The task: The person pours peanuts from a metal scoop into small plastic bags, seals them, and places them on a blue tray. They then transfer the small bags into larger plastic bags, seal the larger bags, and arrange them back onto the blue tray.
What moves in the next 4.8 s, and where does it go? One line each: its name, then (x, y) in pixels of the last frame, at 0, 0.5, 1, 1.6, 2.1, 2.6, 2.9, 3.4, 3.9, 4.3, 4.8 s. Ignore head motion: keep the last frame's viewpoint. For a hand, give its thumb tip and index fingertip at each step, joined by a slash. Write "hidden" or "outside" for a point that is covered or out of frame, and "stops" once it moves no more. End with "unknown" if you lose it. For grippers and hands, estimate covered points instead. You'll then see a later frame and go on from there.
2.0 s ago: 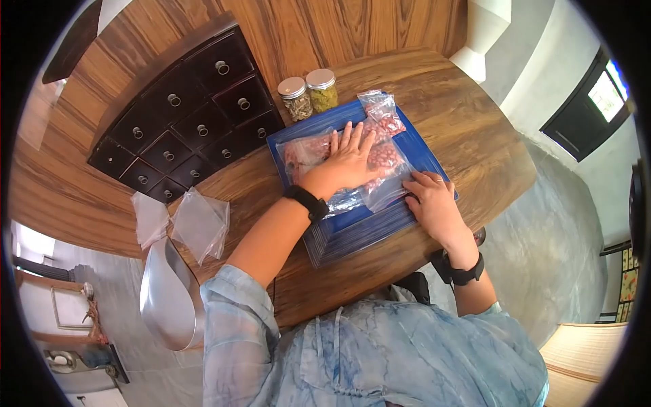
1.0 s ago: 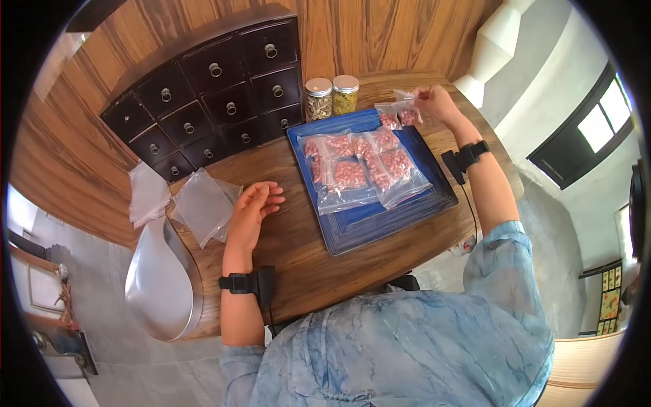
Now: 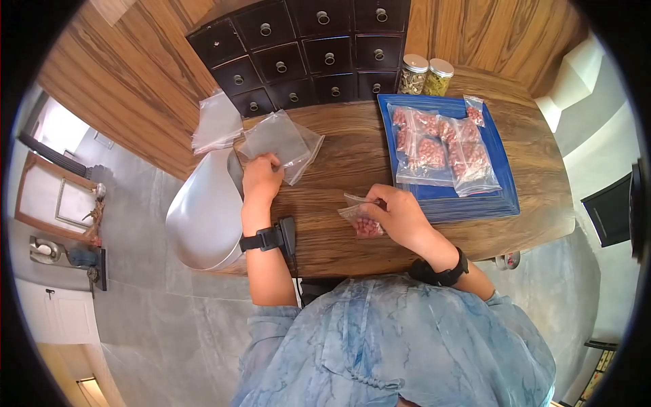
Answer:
small plastic bag of peanuts: (365, 218) (360, 212) (369, 177) (369, 177) (358, 199) (366, 185) (366, 190) (345, 207) (345, 210) (350, 208) (327, 213)
larger clear zip bag: (282, 146) (281, 149) (308, 174) (303, 192) (293, 190) (293, 189) (292, 189) (288, 187) (291, 191) (291, 191) (296, 192)
left hand: (281, 171)/(275, 164) (275, 161)/(273, 161) (314, 196)/(314, 197) (302, 205)/(295, 206) (310, 220)/(303, 211) (305, 221)/(300, 214) (303, 221)/(300, 214) (299, 213)/(294, 210) (308, 213)/(303, 212) (308, 215)/(301, 213) (328, 217)/(328, 211)
right hand: (365, 208)/(371, 208) (369, 200)/(374, 199) (333, 196)/(336, 196) (331, 209)/(333, 212) (365, 188)/(367, 172) (377, 180)/(380, 164) (380, 174)/(374, 156) (357, 194)/(354, 187) (355, 217)/(347, 199) (358, 213)/(354, 195) (337, 200)/(323, 202)

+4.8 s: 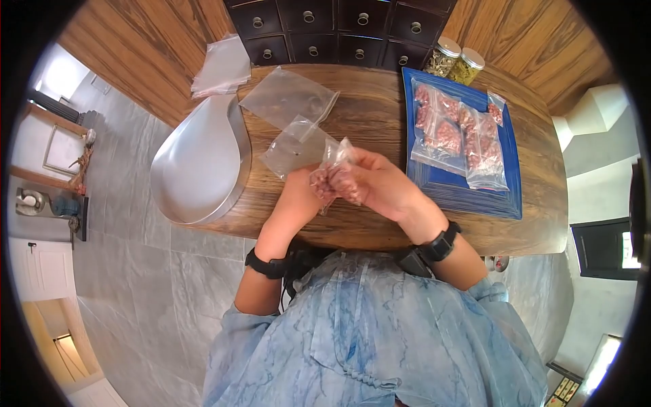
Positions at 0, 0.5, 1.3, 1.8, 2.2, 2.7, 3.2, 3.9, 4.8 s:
small plastic bag of peanuts: (337, 177) (338, 184) (345, 167) (347, 165) (349, 163) (350, 160) hidden hidden (314, 167)
larger clear zip bag: (299, 151) (296, 144) (296, 164) (292, 153) (286, 159) (290, 163) (287, 159) (281, 155) (299, 162)
left hand: (333, 182)/(333, 176) (316, 161)/(315, 154) (328, 173)/(327, 158) (339, 169)/(338, 147) (337, 172)/(329, 160) (336, 170)/(330, 166) (337, 165)/(334, 156) (332, 153)/(328, 141) (355, 171)/(356, 153)
right hand: (351, 164)/(335, 163) (342, 175)/(344, 166) (356, 153)/(351, 158) (348, 170)/(345, 166) (345, 175)/(342, 168) (342, 168)/(339, 164) (344, 167)/(337, 163) (337, 158)/(328, 147) (342, 159)/(333, 152)

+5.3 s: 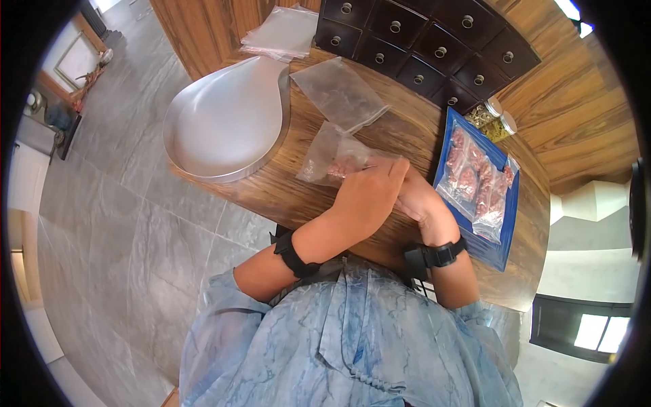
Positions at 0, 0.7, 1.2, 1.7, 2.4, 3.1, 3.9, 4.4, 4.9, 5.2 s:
small plastic bag of peanuts: (347, 165) (336, 166) (328, 167) (320, 163) (329, 162) stops
small plastic bag of peanuts: (511, 170) (511, 170) (511, 170) (511, 170) (511, 170) (525, 163) (406, 207) (417, 213) (401, 207) (393, 199)
larger clear zip bag: (344, 160) (337, 161) (338, 163) (338, 163) (344, 173) stops
left hand: (392, 181)/(398, 164) (387, 181)/(394, 158) (391, 186)/(398, 165) (389, 186)/(389, 163) (353, 173)/(348, 132) (350, 174)/(342, 133) (398, 217)/(403, 189) (376, 211)/(368, 193) (375, 204)/(368, 200) (373, 205)/(370, 201)
right hand: (377, 176)/(368, 172) (384, 176)/(368, 163) (379, 176)/(361, 166) (407, 193)/(390, 178) (519, 181)/(520, 188) (521, 162)/(521, 161) (429, 217)/(420, 201) (418, 221)/(416, 204) (403, 211)/(394, 198) (394, 197)/(384, 183)

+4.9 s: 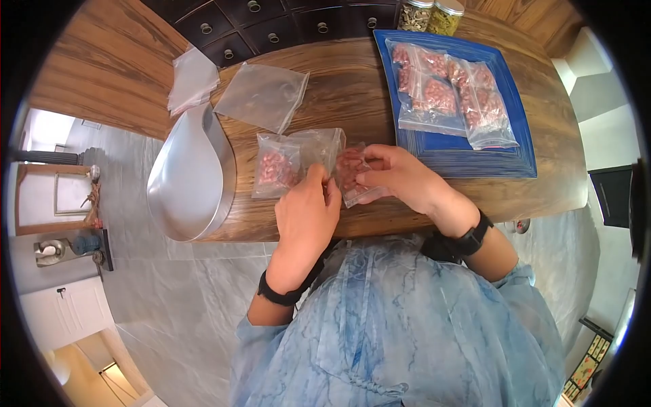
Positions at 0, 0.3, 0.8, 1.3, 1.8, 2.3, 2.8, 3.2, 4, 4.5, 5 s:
small plastic bag of peanuts: (277, 167) (276, 167) (276, 172) (273, 170) (276, 175) (278, 178) (274, 179) (275, 192) (277, 217) (286, 211) (284, 207)
small plastic bag of peanuts: (356, 174) (342, 170) (321, 161) (315, 159) (315, 170) (315, 175) (319, 179) (322, 183) (302, 186) (304, 173) (302, 168)
larger clear zip bag: (300, 164) (296, 165) (300, 168) (299, 167) (300, 172) (301, 176) (308, 184) (308, 184) (293, 198) (299, 190) (296, 184)
left hand: (331, 184)/(323, 184) (326, 188)/(319, 186) (338, 186)/(331, 181) (337, 188)/(330, 181) (341, 192)/(332, 185) (344, 201)/(339, 192) (329, 205)/(322, 159) (313, 182)/(308, 142) (299, 156)/(283, 153) (307, 142)/(309, 142) (285, 127)/(289, 131)
right hand: (359, 177)/(350, 166) (342, 169)/(329, 158) (329, 174)/(319, 150) (342, 175)/(341, 169) (353, 186)/(334, 185) (349, 198)/(336, 203) (366, 188)/(364, 189) (367, 200)/(365, 193) (345, 188)/(347, 173) (346, 174)/(352, 156) (346, 166)/(351, 162)

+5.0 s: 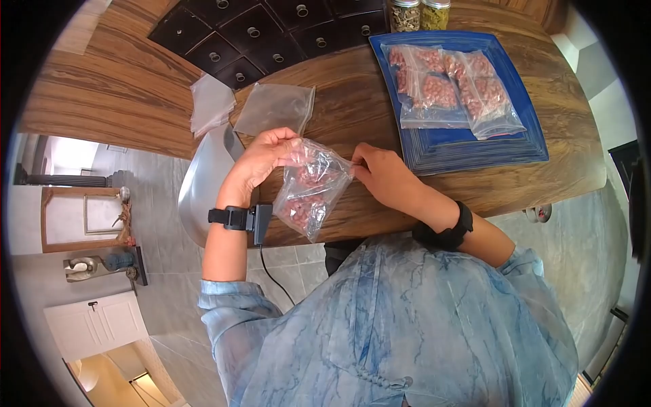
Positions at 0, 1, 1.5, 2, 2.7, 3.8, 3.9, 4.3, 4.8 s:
left hand: (297, 139)/(301, 142) (301, 139)/(303, 141) (303, 144)/(306, 144) (303, 145)/(303, 142) (304, 151)/(308, 147) (308, 155)/(306, 144) (309, 154)/(306, 142) (306, 154)/(313, 148) (309, 149)/(311, 144)
right hand: (356, 168)/(360, 165) (350, 163)/(355, 161) (337, 155)/(341, 151) (337, 156)/(338, 149) (327, 153)/(327, 147) (315, 155)/(322, 148) (318, 153)/(322, 147) (322, 151)/(324, 146) (324, 152)/(334, 150)

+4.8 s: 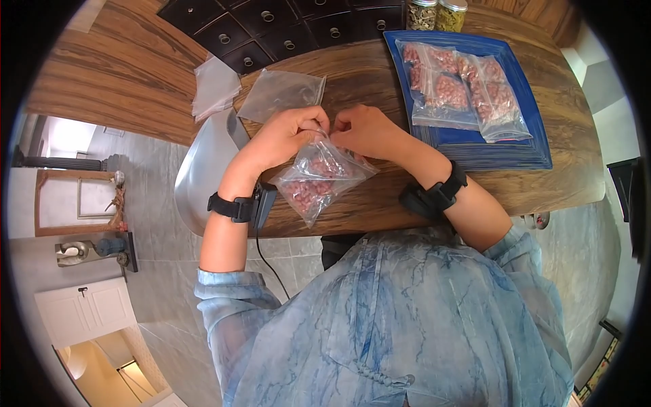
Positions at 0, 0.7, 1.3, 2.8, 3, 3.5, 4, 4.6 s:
left hand: (320, 138)/(322, 133) (312, 135)/(314, 131) (306, 126)/(306, 123) (319, 123)/(316, 101) (321, 124)/(318, 101) (324, 127)/(323, 105) (330, 129)/(328, 107) (334, 132)/(331, 110)
right hand: (335, 143)/(343, 142) (351, 152)/(353, 148) (360, 152)/(358, 148) (351, 137)/(357, 138) (348, 136)/(351, 134) stops

